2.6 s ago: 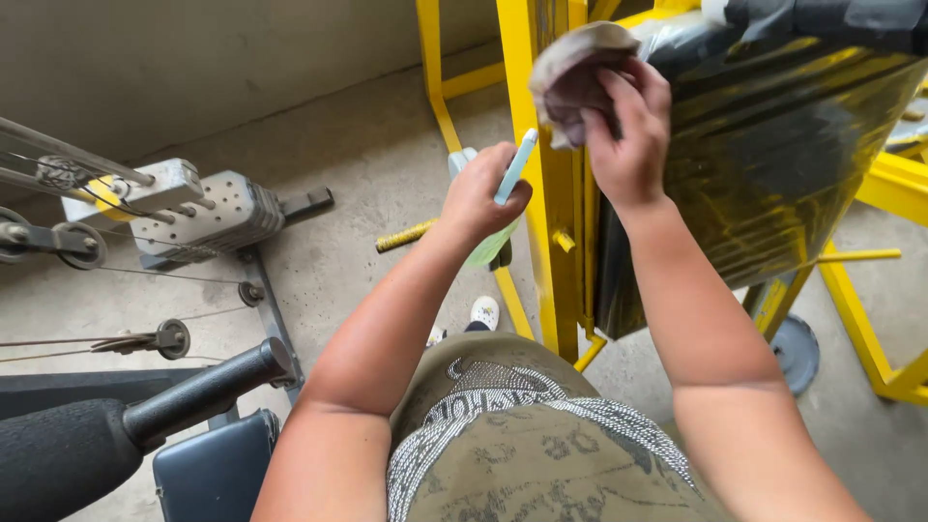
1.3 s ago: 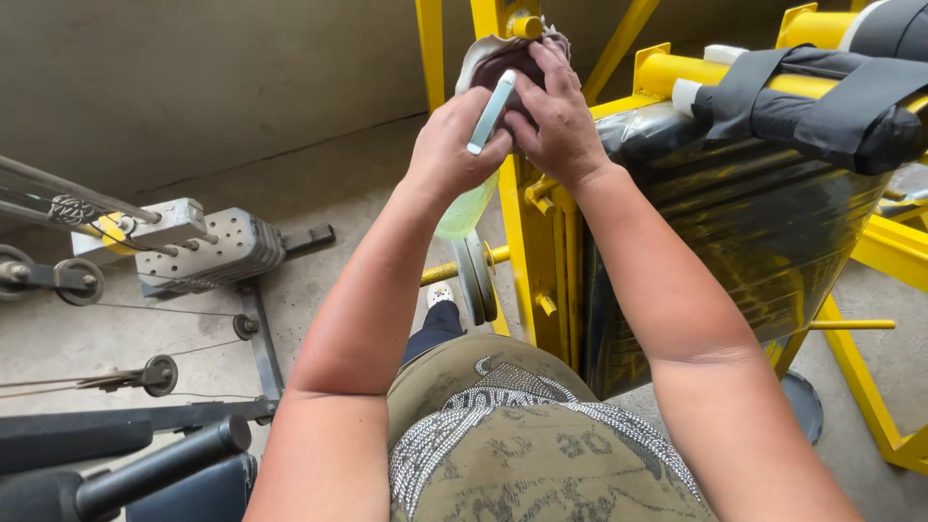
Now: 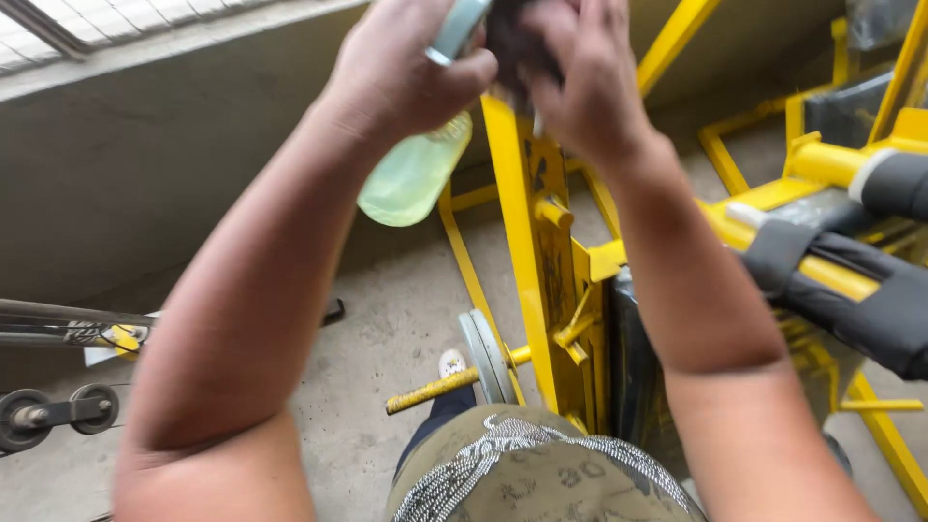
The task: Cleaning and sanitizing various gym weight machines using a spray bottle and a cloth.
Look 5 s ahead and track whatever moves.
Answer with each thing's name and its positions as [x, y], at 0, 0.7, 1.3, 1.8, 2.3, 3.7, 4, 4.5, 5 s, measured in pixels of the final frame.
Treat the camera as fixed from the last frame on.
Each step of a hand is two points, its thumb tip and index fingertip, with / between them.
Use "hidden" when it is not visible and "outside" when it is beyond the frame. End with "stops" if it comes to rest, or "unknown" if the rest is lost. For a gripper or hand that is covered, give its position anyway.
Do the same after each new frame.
green spray bottle: [428, 133] [399, 124] [421, 107] [449, 180] [530, 277] outside outside outside outside
grey cleaning cloth: [519, 51] hidden hidden hidden hidden [584, 437] [579, 460] [572, 499] outside
left hand: [484, 60]/[463, 40] [444, 43]/[426, 30] [480, 5]/outside [472, 113]/[468, 96] [552, 220]/[538, 210] outside/[483, 513] outside outside outside

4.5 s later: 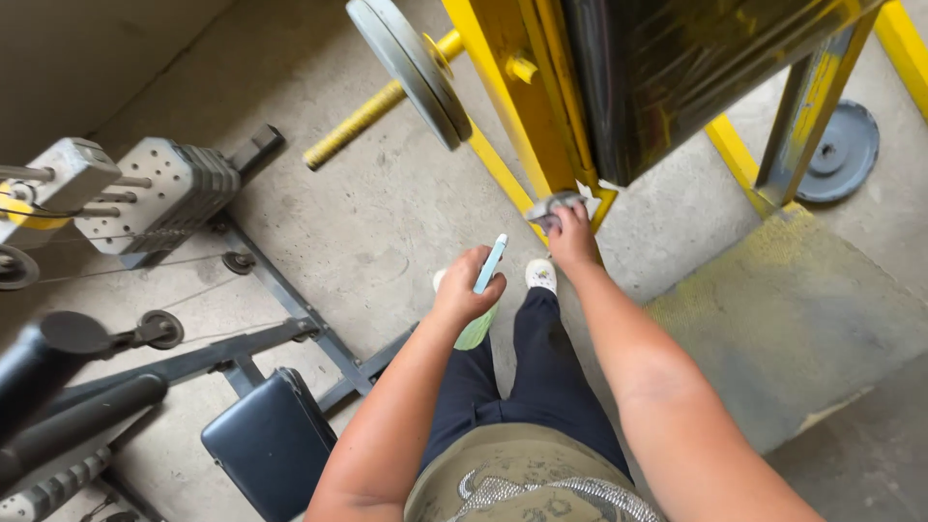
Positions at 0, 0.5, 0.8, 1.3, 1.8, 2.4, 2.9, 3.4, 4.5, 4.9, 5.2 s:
green spray bottle: [480, 302] [518, 311] [519, 306] [512, 270] [519, 283] [511, 280] [411, 338] outside outside outside outside
grey cleaning cloth: [560, 210] [552, 232] [555, 207] [527, 91] [574, 208] [591, 188] [538, 178] outside outside outside outside
left hand: [498, 277]/[494, 261] [537, 288]/[530, 271] [535, 286]/[529, 269] [524, 245]/[517, 221] [535, 258]/[529, 237] [526, 254]/[520, 236] [418, 301]/[401, 270] outside/[54, 509] outside outside outside
right hand: [558, 219]/[558, 202] [545, 244]/[559, 227] [559, 218]/[574, 202] [524, 122]/[519, 104] [565, 225]/[569, 209] [596, 196]/[602, 177] [552, 144]/[528, 132] outside outside outside outside

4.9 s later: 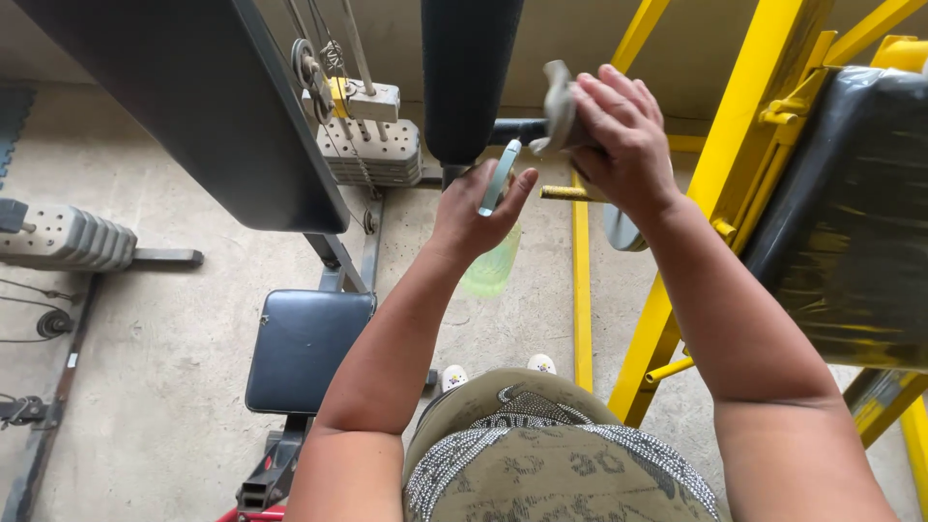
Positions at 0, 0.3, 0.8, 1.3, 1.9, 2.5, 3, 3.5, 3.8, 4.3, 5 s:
green spray bottle: [494, 232] [478, 241] [474, 248] [466, 268] [482, 288] [492, 284] [480, 276] [502, 212] [493, 222] [505, 221] [531, 210]
grey cleaning cloth: [563, 112] [566, 122] [543, 128] [630, 167] [512, 190] [540, 244] [520, 203] [670, 24] [549, 31] [653, 35] [665, 56]
left hand: [532, 179]/[504, 191] [510, 184]/[491, 181] [500, 193]/[480, 199] [490, 214]/[474, 227] [510, 243]/[491, 244] [521, 237]/[502, 246] [509, 230]/[492, 235] [530, 159]/[521, 153] [523, 171]/[513, 161] [535, 172]/[529, 163] [551, 160]/[539, 142]
right hand: [569, 145]/[575, 95] [498, 152]/[496, 105] [529, 153]/[526, 110] [617, 169]/[625, 144] [500, 187]/[516, 167] [538, 239]/[543, 210] [515, 229]/[505, 206] [673, 12]/outside [543, 73]/[538, 39] [647, 80]/[657, 33] [652, 113]/[675, 58]

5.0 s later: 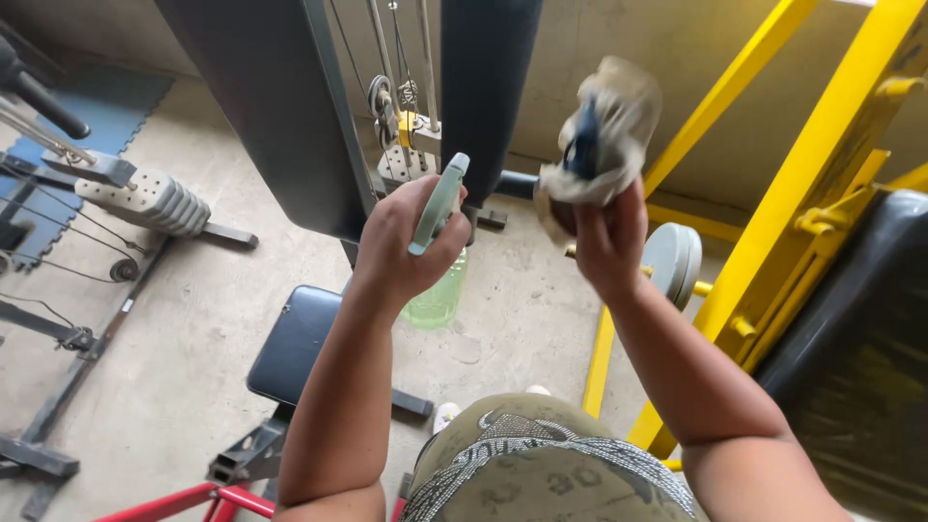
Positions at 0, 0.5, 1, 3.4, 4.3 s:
green spray bottle: [436, 261] [458, 265] [400, 262] [388, 199] [349, 195]
grey cleaning cloth: [599, 142] [479, 108] [405, 80] hidden hidden
left hand: [459, 219]/[457, 200] [466, 211]/[454, 201] [410, 207]/[406, 189] [416, 132]/[421, 111] [352, 129]/[355, 112]
right hand: [584, 192]/[607, 146] [483, 119]/[475, 68] [461, 91]/[422, 41] unknown

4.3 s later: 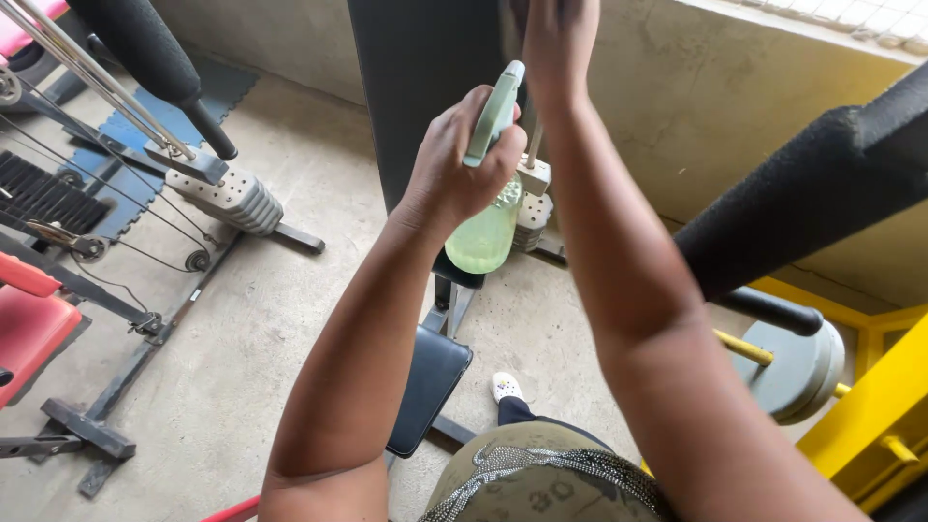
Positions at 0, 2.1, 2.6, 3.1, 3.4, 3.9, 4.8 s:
green spray bottle: [487, 197] [412, 153] [397, 163] [425, 173] [399, 195] [385, 217] [361, 239]
grey cleaning cloth: hidden hidden hidden [499, 24] [465, 71] [394, 98] [332, 80]
left hand: [509, 133]/[507, 117] [405, 83]/[407, 77] [390, 94]/[391, 90] [426, 99]/[422, 96] [395, 128]/[391, 122] [382, 160]/[377, 151] [363, 191]/[358, 182]

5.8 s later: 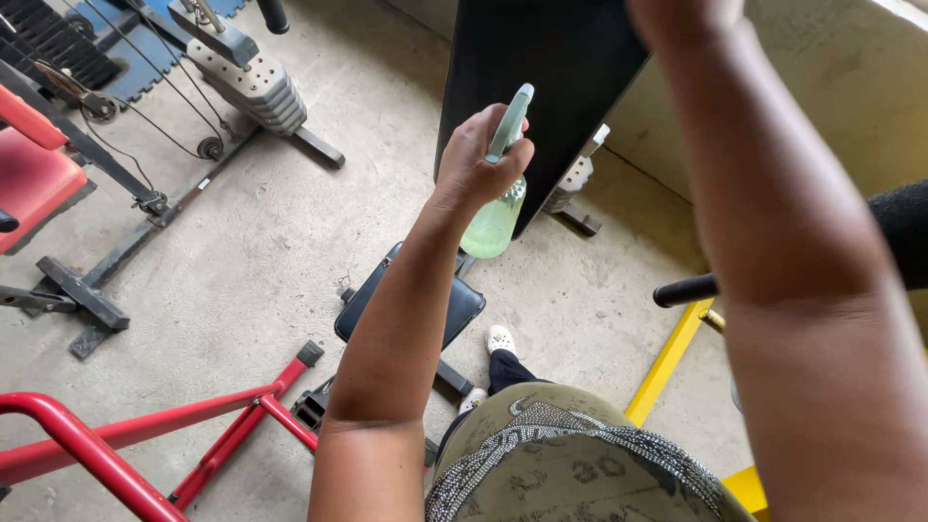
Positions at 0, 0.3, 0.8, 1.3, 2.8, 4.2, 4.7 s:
green spray bottle: [497, 193] [506, 190] [509, 210] [484, 247] [469, 265] [449, 245] [469, 239]
grey cleaning cloth: [559, 86] [576, 96] [619, 36] [486, 98] [483, 216] [454, 182] [507, 61]
left hand: [521, 142]/[520, 126] [534, 144]/[532, 129] [532, 170]/[531, 157] [496, 213]/[488, 200] [476, 240]/[469, 228] [455, 218]/[449, 209] [480, 210]/[475, 200]
right hand: [547, 84]/[539, 41] [552, 130]/[545, 103] [567, 87]/[561, 44] [488, 126]/[476, 94] [487, 233]/[473, 211] [468, 208]/[455, 192] [509, 99]/[495, 77]

